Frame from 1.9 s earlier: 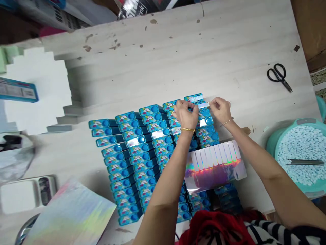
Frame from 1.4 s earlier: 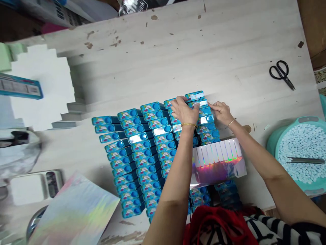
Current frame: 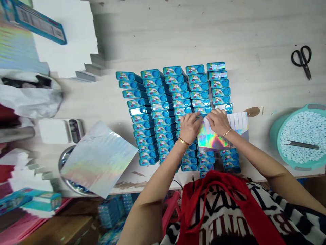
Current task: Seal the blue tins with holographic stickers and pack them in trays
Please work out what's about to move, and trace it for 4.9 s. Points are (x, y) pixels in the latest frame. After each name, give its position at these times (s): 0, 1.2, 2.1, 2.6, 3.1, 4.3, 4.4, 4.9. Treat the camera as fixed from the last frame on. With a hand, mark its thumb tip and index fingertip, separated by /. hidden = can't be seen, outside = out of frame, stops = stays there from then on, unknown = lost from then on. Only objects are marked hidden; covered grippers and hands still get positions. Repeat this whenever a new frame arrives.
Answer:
left hand: (202, 121)/(203, 119) (214, 88)/(212, 92) (217, 84)/(209, 77) (198, 121)/(196, 120) (195, 124)/(199, 121) (218, 91)/(217, 94) (219, 91)/(217, 94) (218, 91)/(209, 86)
right hand: (205, 116)/(207, 120) (231, 85)/(234, 95) (230, 90)/(223, 87) (207, 116)/(206, 115) (200, 117)/(201, 119) (233, 90)/(233, 96) (233, 89)/(233, 95) (231, 93)/(228, 90)

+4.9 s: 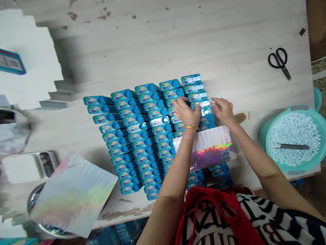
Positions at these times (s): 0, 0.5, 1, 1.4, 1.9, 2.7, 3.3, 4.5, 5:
holographic sticker sheet with white backing: (209, 148) (209, 148) (205, 158) (213, 216) outside (194, 182) (191, 170) (189, 167) (189, 167)
holographic sticker strip: hidden hidden hidden hidden hidden hidden hidden (212, 127) (208, 111)
left hand: (198, 103)/(187, 99) (186, 121)/(177, 116) (186, 167)/(173, 157) outside/(174, 229) outside (182, 158)/(174, 147) (199, 144)/(200, 138) (205, 122)/(197, 125) (199, 111)/(198, 113)
right hand: (212, 103)/(209, 100) (222, 119)/(224, 113) (229, 163)/(232, 147) (253, 215)/(249, 177) outside (209, 158)/(217, 162) (203, 144)/(209, 149) (218, 124)/(217, 129) (215, 109)/(216, 114)

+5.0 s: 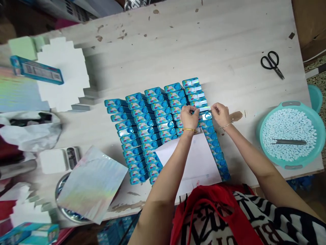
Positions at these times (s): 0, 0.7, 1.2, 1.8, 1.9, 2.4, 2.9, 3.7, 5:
holographic sticker sheet with white backing: (190, 162) (190, 162) (190, 162) (193, 169) (191, 166) (193, 163) (194, 164) (189, 170) (186, 165)
holographic sticker strip: hidden hidden hidden hidden hidden hidden hidden (196, 128) (205, 117)
holographic sticker strip: hidden hidden hidden hidden hidden hidden (193, 125) (174, 108) (178, 104)
left hand: (197, 109)/(196, 111) (199, 112)/(190, 107) (185, 115)/(187, 113) (189, 148)/(189, 147) (190, 146)/(191, 142) (197, 152)/(197, 151) (193, 143)/(195, 130) (186, 126)/(170, 110) (202, 116)/(182, 107)
right hand: (211, 107)/(212, 111) (211, 111)/(206, 108) (215, 116)/(211, 109) (197, 143)/(200, 144) (197, 141)/(202, 146) (199, 133)/(206, 140) (199, 135)/(204, 142) (201, 132)/(196, 131) (214, 119)/(209, 115)

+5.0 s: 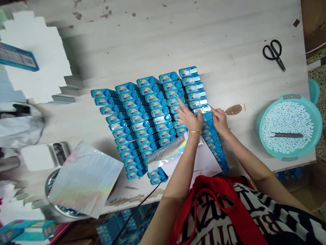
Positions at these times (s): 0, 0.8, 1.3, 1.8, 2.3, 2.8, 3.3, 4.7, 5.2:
holographic sticker sheet with white backing: (186, 158) (186, 158) (186, 158) (186, 158) (186, 158) (190, 169) (187, 167) (188, 163) (188, 163)
holographic sticker strip: (175, 95) (202, 117) (208, 118) (207, 118) stops
holographic sticker strip: hidden hidden hidden hidden hidden hidden hidden (187, 134) (210, 131)
holographic sticker strip: hidden hidden hidden hidden hidden hidden hidden (159, 122) (192, 117)
left hand: (200, 109)/(179, 99) (200, 118)/(199, 122) (200, 118)/(200, 121) (201, 118)/(200, 119) (201, 117)/(196, 115) (182, 147)/(180, 144) (182, 147)/(186, 142) (181, 134)/(161, 119) (203, 132)/(190, 118)
right hand: (214, 112)/(208, 107) (220, 110)/(216, 115) (214, 114)/(216, 121) (213, 113)/(213, 119) (216, 120)/(211, 115) (187, 143)/(184, 134) (186, 136)/(188, 139) (194, 138)/(193, 135) (216, 128)/(218, 135)

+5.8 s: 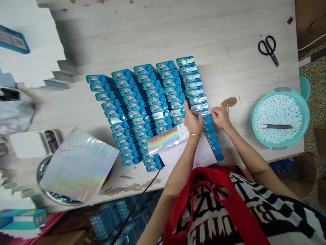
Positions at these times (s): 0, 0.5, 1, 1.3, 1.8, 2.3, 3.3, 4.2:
holographic sticker sheet with white backing: (182, 148) (182, 148) (182, 148) (182, 148) (182, 148) (182, 148) (179, 157) (170, 162)
holographic sticker strip: (185, 97) (179, 101) (206, 117) (208, 120) (206, 120) stops
left hand: (199, 114)/(184, 100) (199, 112)/(181, 102) (198, 118)/(197, 122) (201, 120)/(200, 123) (202, 121)/(193, 117) (175, 127)/(173, 121) (170, 142)/(174, 140) (156, 158)/(145, 146)
right hand: (211, 110)/(211, 115) (215, 119)/(208, 114) (211, 116)/(212, 122) (215, 118)/(217, 123) (214, 119)/(212, 117) (211, 120)/(211, 109) (172, 129)/(175, 132) (168, 130)/(171, 130)

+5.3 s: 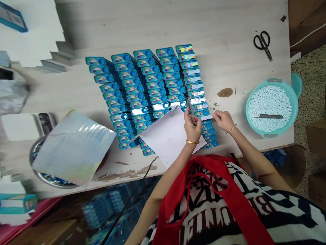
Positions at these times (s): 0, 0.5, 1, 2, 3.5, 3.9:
holographic sticker strip: (190, 103) (188, 96) (189, 99) (186, 99) (205, 121) (206, 120)
left hand: (199, 117)/(187, 105) (200, 112)/(186, 101) (202, 112)/(189, 101) (200, 114)/(185, 102) (201, 121)/(197, 119) (196, 117)/(191, 114)
right hand: (211, 113)/(216, 120) (211, 109)/(211, 116) (219, 104)/(213, 112) (211, 115)/(207, 112) (212, 117)/(211, 117) (217, 122)/(213, 115)

